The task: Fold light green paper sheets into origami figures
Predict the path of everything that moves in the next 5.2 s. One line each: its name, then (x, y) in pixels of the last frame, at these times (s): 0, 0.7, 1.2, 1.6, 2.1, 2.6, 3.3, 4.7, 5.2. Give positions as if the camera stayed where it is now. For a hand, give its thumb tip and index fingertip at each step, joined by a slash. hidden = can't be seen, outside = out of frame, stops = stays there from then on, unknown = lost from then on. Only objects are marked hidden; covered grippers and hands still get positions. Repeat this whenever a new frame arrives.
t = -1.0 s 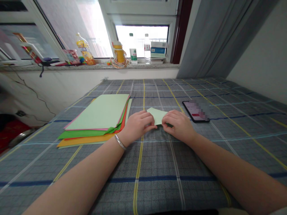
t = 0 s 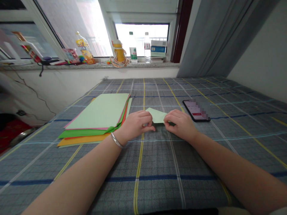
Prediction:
light green folded origami paper: (158, 116) (159, 112) (160, 122) (160, 123) (160, 124) (160, 124) (160, 124) (158, 125) (157, 125)
left hand: (157, 130)/(149, 127) (149, 113)/(148, 115) (148, 120)/(149, 115) (151, 124)/(151, 118) (155, 127)/(158, 121) (160, 137)/(163, 126) (155, 125)/(151, 126) (151, 128)/(150, 128) (151, 124)/(149, 124)
right hand: (167, 122)/(166, 124) (173, 111)/(173, 110) (172, 118)/(171, 115) (170, 122)/(168, 119) (166, 131)/(163, 122) (166, 135)/(163, 128) (169, 121)/(171, 123) (163, 128)/(163, 129) (161, 123)/(164, 123)

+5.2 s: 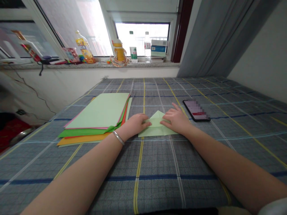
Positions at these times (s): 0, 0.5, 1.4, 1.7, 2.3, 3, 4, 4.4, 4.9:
light green folded origami paper: (157, 124) (157, 124) (158, 124) (162, 125) (167, 125) (167, 124) (164, 126) (168, 124) (168, 124)
left hand: (151, 124)/(149, 124) (149, 123)/(148, 122) (145, 121)/(147, 118) (160, 127)/(163, 123) (167, 137)/(169, 123) (168, 138)/(169, 123) (165, 138)/(167, 127) (165, 137)/(168, 129) (164, 135)/(167, 129)
right hand: (161, 122)/(164, 122) (160, 122)/(162, 120) (161, 120)/(163, 120) (162, 120)/(163, 120) (177, 121)/(176, 115) (174, 120)/(172, 116) (172, 126)/(168, 129) (179, 124)/(175, 128) (187, 126)/(181, 128)

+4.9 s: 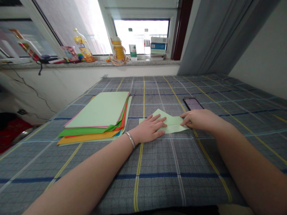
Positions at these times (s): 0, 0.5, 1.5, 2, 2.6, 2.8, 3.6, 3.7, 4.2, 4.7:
light green folded origami paper: (168, 122) (167, 123) (160, 122) (160, 122) (160, 123) (163, 123) (166, 103) (169, 102) (167, 109) (164, 107)
left hand: (165, 133)/(167, 127) (164, 127)/(164, 127) (152, 126)/(152, 112) (141, 127)/(145, 115) (141, 118)/(147, 115) (154, 120)/(157, 114) (167, 134)/(167, 111) (165, 132)/(165, 111) (153, 121)/(163, 112) (148, 107)/(151, 110)
right hand: (187, 124)/(182, 127) (179, 113)/(178, 114) (168, 124)/(173, 118) (175, 124)/(177, 118) (167, 121)/(171, 117) (168, 116)/(172, 116) (169, 108)/(164, 106) (165, 112)/(161, 108) (162, 119)/(160, 113) (177, 105)/(177, 104)

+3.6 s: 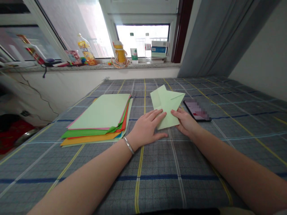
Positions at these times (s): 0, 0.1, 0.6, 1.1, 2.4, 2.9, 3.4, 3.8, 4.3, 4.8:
light green folded origami paper: (167, 106) (169, 104) (167, 111) (165, 109) (162, 127) (162, 127) (161, 120) (159, 121) stops
left hand: (168, 135)/(167, 114) (166, 134)/(166, 113) (153, 123)/(164, 114) (149, 110)/(152, 112) (155, 126)/(160, 124) (160, 140)/(164, 127) (159, 131)/(158, 131) (155, 125)/(153, 124) (152, 124)/(150, 123) (147, 126)/(142, 125)
right hand: (169, 111)/(165, 108) (166, 114)/(162, 110) (163, 122)/(161, 115) (178, 108)/(178, 106) (169, 126)/(166, 124) (169, 140)/(162, 128) (169, 129)/(168, 130) (164, 122)/(167, 124) (163, 122)/(165, 122) (163, 122)/(165, 122)

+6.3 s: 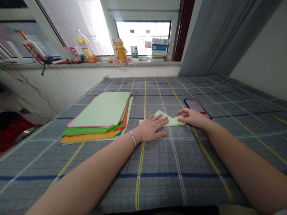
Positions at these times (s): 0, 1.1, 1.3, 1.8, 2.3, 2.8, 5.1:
light green folded origami paper: (168, 119) (166, 118) (166, 117) (166, 118) (166, 118) (166, 117) (159, 120)
left hand: (166, 134)/(169, 122) (167, 136)/(171, 127) (166, 137)/(170, 127) (166, 136)/(172, 127) (165, 134)/(170, 128) (166, 133)/(168, 129) (140, 125)/(140, 125)
right hand: (177, 120)/(177, 115) (174, 123)/(170, 114) (170, 124)/(167, 111) (179, 125)/(174, 108) (187, 125)/(176, 109) (184, 118)/(175, 108) (169, 122)/(163, 110)

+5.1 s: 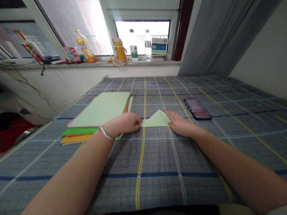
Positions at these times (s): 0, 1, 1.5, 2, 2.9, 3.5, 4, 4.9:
light green folded origami paper: (159, 119) (165, 118) (164, 118) (165, 115) (164, 119) (166, 118) stops
left hand: (140, 125)/(140, 125) (150, 133)/(155, 132) (148, 131)/(154, 129) (155, 128)/(149, 129) (157, 128)/(152, 120) (154, 121)/(151, 122) (153, 126)/(157, 123) (157, 129)/(157, 122)
right hand: (169, 122)/(163, 109) (166, 129)/(165, 129) (164, 131)/(165, 130) (161, 124)/(164, 125) (164, 120)/(167, 108) (172, 113)/(170, 104) (175, 120)/(170, 119) (167, 127)/(160, 120)

